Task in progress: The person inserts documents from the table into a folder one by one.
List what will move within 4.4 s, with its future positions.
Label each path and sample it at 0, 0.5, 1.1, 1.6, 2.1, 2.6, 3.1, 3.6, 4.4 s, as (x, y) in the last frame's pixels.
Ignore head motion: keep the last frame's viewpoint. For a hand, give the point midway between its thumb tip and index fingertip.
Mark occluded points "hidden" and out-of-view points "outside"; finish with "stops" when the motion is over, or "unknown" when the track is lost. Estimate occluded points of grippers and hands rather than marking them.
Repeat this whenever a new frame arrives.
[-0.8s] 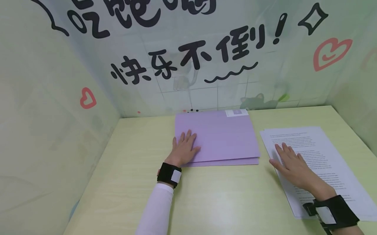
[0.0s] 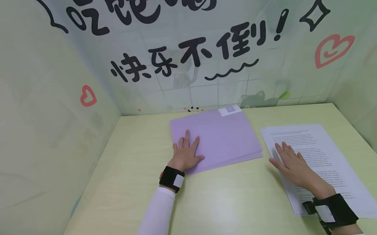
purple folder: (216, 138) (214, 142) (214, 147) (212, 149) (214, 151) (215, 153) (219, 153) (224, 153) (228, 153)
left hand: (198, 145) (197, 145) (196, 143) (197, 147) (200, 151) (202, 152) (205, 152) (211, 157) (219, 163)

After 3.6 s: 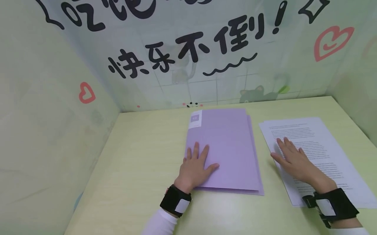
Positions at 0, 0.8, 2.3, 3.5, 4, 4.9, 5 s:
purple folder: (222, 150) (226, 149) (231, 149) (219, 153) (212, 153) (201, 153) (201, 153)
left hand: (209, 154) (217, 160) (215, 163) (188, 159) (169, 156) (161, 165) (168, 167)

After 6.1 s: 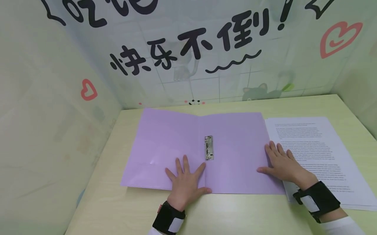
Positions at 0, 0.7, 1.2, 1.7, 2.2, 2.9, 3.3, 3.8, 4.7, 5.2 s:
right hand: (257, 156) (256, 157) (255, 155) (253, 151) (243, 146) (211, 145) (209, 145) (208, 147) (207, 148) (198, 146)

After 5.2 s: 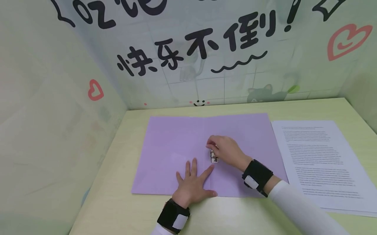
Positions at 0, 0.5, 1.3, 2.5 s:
right hand: (204, 146) (209, 139) (210, 130) (254, 120)

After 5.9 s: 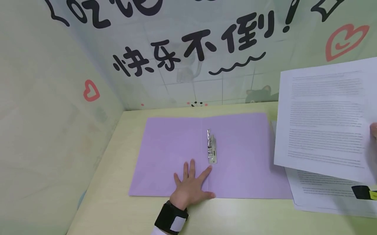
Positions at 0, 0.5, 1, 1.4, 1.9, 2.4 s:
printed paper sheet: hidden hidden (258, 138) (251, 144) (243, 149) (243, 152)

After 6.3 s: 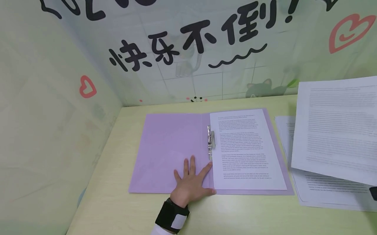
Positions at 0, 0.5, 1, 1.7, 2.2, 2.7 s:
printed paper sheet: hidden hidden (285, 120) (258, 128) (251, 132) (245, 141)

